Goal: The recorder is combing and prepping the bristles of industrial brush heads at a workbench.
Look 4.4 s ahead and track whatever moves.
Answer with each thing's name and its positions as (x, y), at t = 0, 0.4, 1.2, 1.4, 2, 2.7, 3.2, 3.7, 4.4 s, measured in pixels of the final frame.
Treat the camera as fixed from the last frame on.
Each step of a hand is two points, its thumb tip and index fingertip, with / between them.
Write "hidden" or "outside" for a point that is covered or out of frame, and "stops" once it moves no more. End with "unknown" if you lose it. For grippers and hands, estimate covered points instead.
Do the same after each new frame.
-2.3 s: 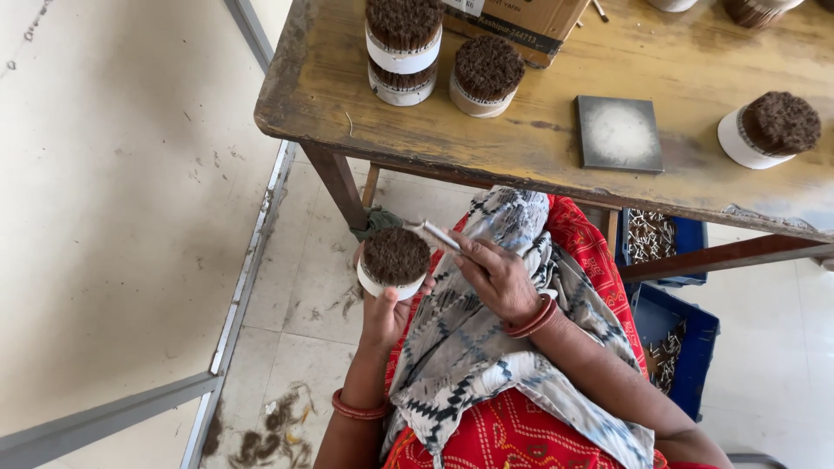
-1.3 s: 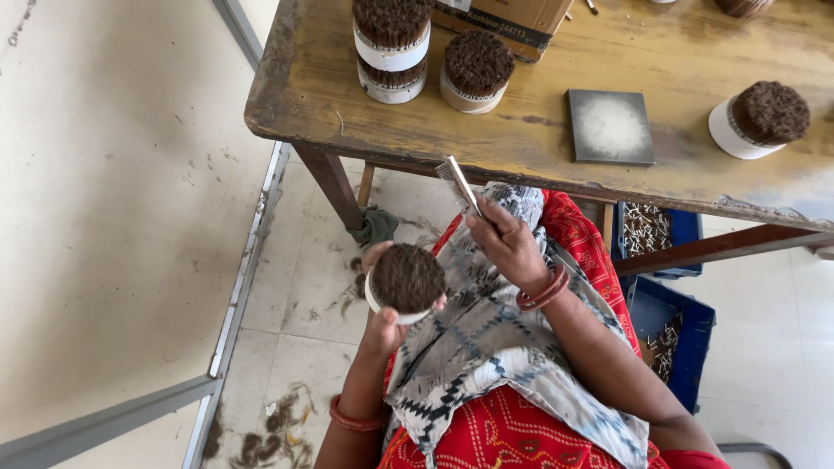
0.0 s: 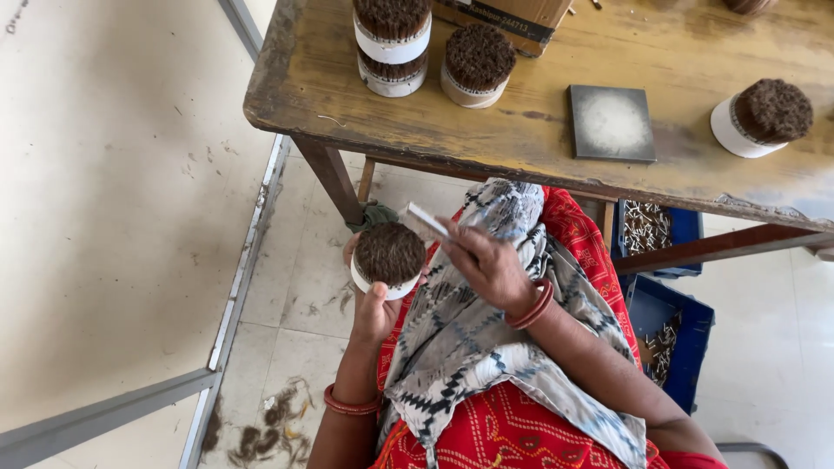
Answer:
brown bristle brush head with white collar: (388, 261) (387, 260) (424, 291) (418, 274) (509, 251) (686, 197) (699, 224) (644, 117) (621, 104)
metal comb with dark handle: (433, 224) (415, 276) (452, 209) (500, 213) (590, 246) (620, 258) (626, 253) stops
left hand: (383, 285)/(363, 230) (390, 286)/(377, 231) (418, 334)/(420, 252) (405, 311)/(407, 235) (503, 271)/(491, 214) (658, 157)/(695, 178) (709, 228)/(707, 222) (658, 159)/(642, 67) (634, 141)/(600, 58)
right hand: (454, 243)/(449, 212) (454, 271)/(419, 255) (469, 241)/(460, 207) (486, 251)/(487, 212) (556, 287)/(540, 259) (606, 276)/(591, 264) (611, 270)/(593, 259) stops

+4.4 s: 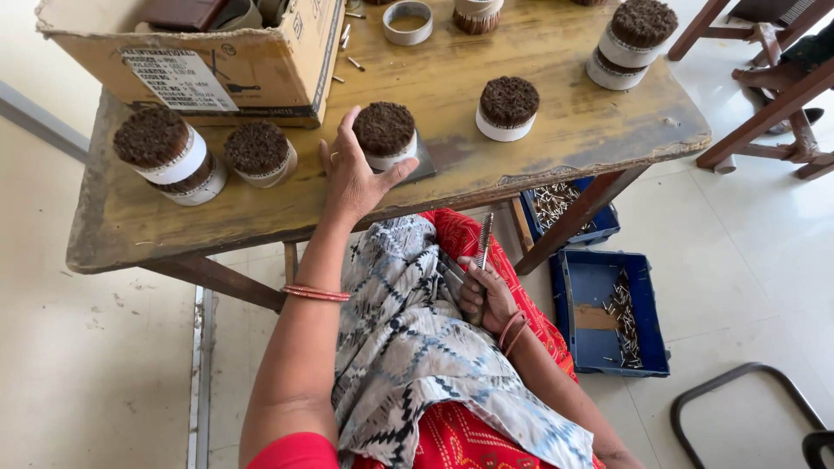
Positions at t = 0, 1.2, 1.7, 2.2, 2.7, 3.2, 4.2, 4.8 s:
brown bristle brush head with white collar: (386, 135) (388, 131) (408, 114) (383, 135) (400, 127) (402, 144) (369, 198) (381, 219)
left hand: (411, 159)/(351, 109) (415, 147)/(366, 106) (435, 149)/(374, 79) (411, 160)/(358, 112) (432, 160)/(388, 105) (426, 177)/(388, 105) (368, 204)/(375, 178) (390, 238)/(368, 187)

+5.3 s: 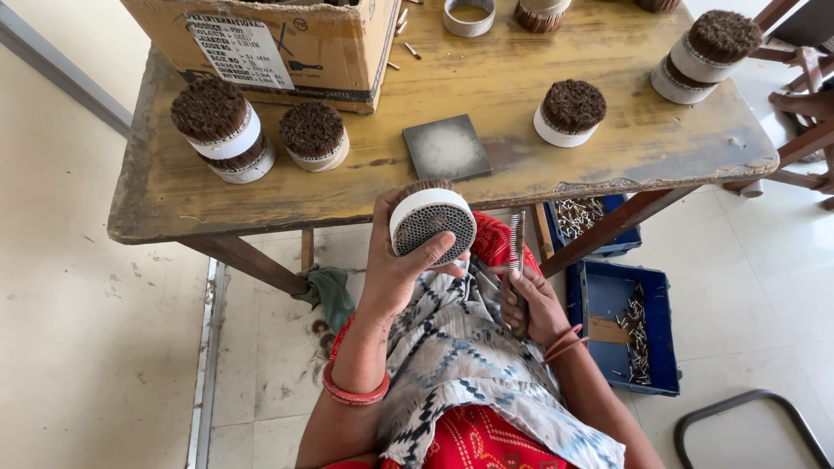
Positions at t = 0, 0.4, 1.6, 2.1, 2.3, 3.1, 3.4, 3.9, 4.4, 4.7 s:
brown bristle brush head with white collar: (431, 225) (407, 226) (409, 254) (409, 246) (413, 250) (407, 257) (411, 260) (442, 126) (459, 103) (445, 127)
metal comb with dark handle: (516, 254) (530, 128) (542, 128) stops
left hand: (446, 230)/(424, 190) (394, 214)/(397, 196) (297, 241)/(300, 239) (373, 253)/(357, 232) (347, 249)/(351, 233) (398, 281)/(381, 223) (407, 278)/(389, 228) (428, 264)/(442, 248) (428, 266)/(447, 269) (429, 263)/(448, 266)
right hand: (518, 271)/(498, 269) (528, 154)/(539, 125) (427, 280)/(428, 216) (429, 270)/(433, 208) (433, 271)/(434, 212) (431, 279)/(424, 218) (434, 280)/(426, 223) (434, 174)/(434, 122) (422, 145)/(418, 75) (420, 148)/(416, 88)

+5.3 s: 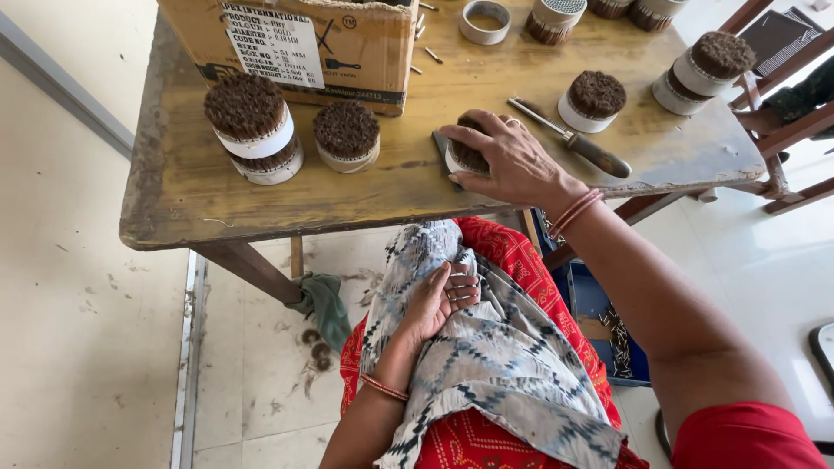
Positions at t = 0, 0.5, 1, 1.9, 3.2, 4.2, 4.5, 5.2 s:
brown bristle brush head with white collar: (469, 149) (466, 141) (468, 135) (535, 243) (607, 71) stops
metal comb with dark handle: (569, 137) (569, 137) (569, 137) (569, 137) (569, 137) (403, 257) (351, 292) (366, 293)
brown bristle brush head with cream collar: (347, 134) (347, 134) (347, 134) (347, 134) (347, 134) (347, 134) (347, 134) (352, 159)
left hand: (444, 266)/(463, 270) (442, 265)/(462, 269) (443, 266)/(463, 270) (556, 298)/(584, 262) (498, 272)/(500, 259) (347, 278)/(350, 270) (255, 333)/(191, 324) (385, 185)/(320, 140)
right hand: (457, 182)/(449, 127) (451, 160)/(451, 106) (453, 162)/(454, 120) (589, 217)/(536, 208) (580, 125)/(597, 94) (423, 283)/(415, 262) (375, 309)/(370, 305) (385, 308)/(382, 314)

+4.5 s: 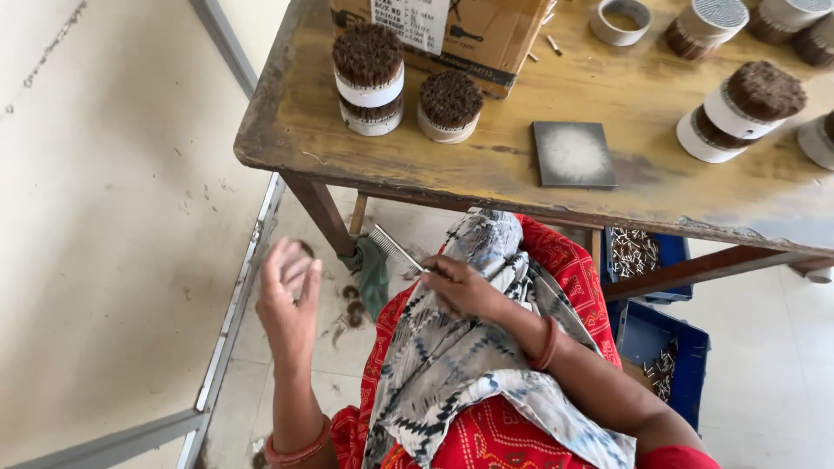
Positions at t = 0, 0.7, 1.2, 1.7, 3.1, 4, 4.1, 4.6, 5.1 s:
metal comb with dark handle: (407, 255) (417, 261) (418, 252) (402, 276) (399, 259) (392, 279) (392, 275) (433, 224) (397, 281)
brown bristle brush head with cream collar: (450, 106) (448, 127) (386, 263) (367, 262) (384, 276) (372, 273) (372, 273) (428, 303) (378, 274)
left hand: (317, 264)/(269, 240) (472, 160)/(423, 102) (388, 280)/(368, 238) (383, 277)/(377, 254) (391, 288)/(376, 254) (381, 290)/(360, 253) (382, 291)/(360, 254) (436, 334)/(409, 273) (386, 293)/(364, 256)
right hand: (425, 277)/(421, 272) (433, 280)/(428, 285) (444, 280)/(438, 257) (434, 288)/(412, 263) (426, 273)/(407, 246) (423, 286)/(401, 260) (421, 283)/(402, 258) (451, 243)/(439, 224) (426, 286)/(403, 261)

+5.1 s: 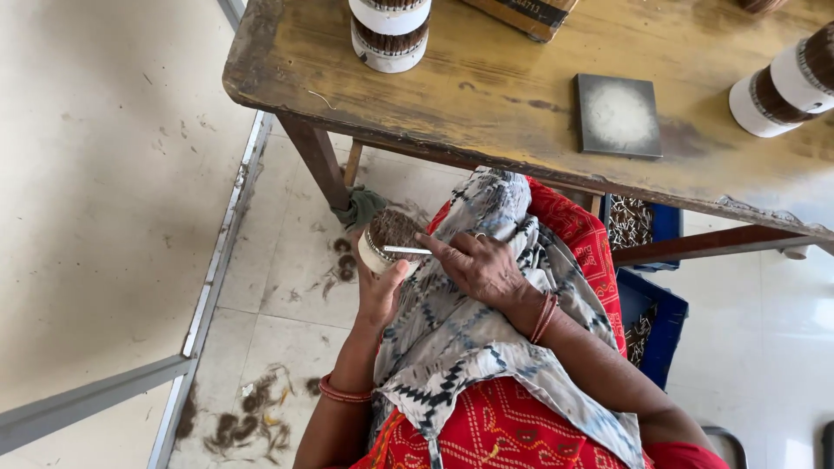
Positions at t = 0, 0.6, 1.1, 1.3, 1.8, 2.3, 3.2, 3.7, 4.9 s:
metal comb with dark handle: (410, 250) (437, 200) (411, 249) (409, 233) (435, 231) (411, 232) (413, 242) (434, 220) (419, 261)
brown bristle brush head with cream collar: (391, 242) (421, 257) (389, 246) (394, 248) (382, 238) (399, 248) (394, 244) (409, 247) (393, 243)
left hand: (401, 264)/(375, 222) (426, 281)/(403, 230) (396, 263)/(378, 225) (402, 264)/(384, 227) (398, 260)/(368, 223) (409, 268)/(386, 229) (408, 264)/(380, 225) (415, 268)/(392, 227) (401, 271)/(378, 223)
right hand: (442, 259)/(422, 232) (463, 225)/(455, 198) (442, 255)/(422, 229) (435, 244)/(418, 218) (455, 248)/(441, 218) (436, 244)/(423, 219) (441, 253)/(426, 226) (465, 236)/(454, 207) (454, 261)/(436, 234)

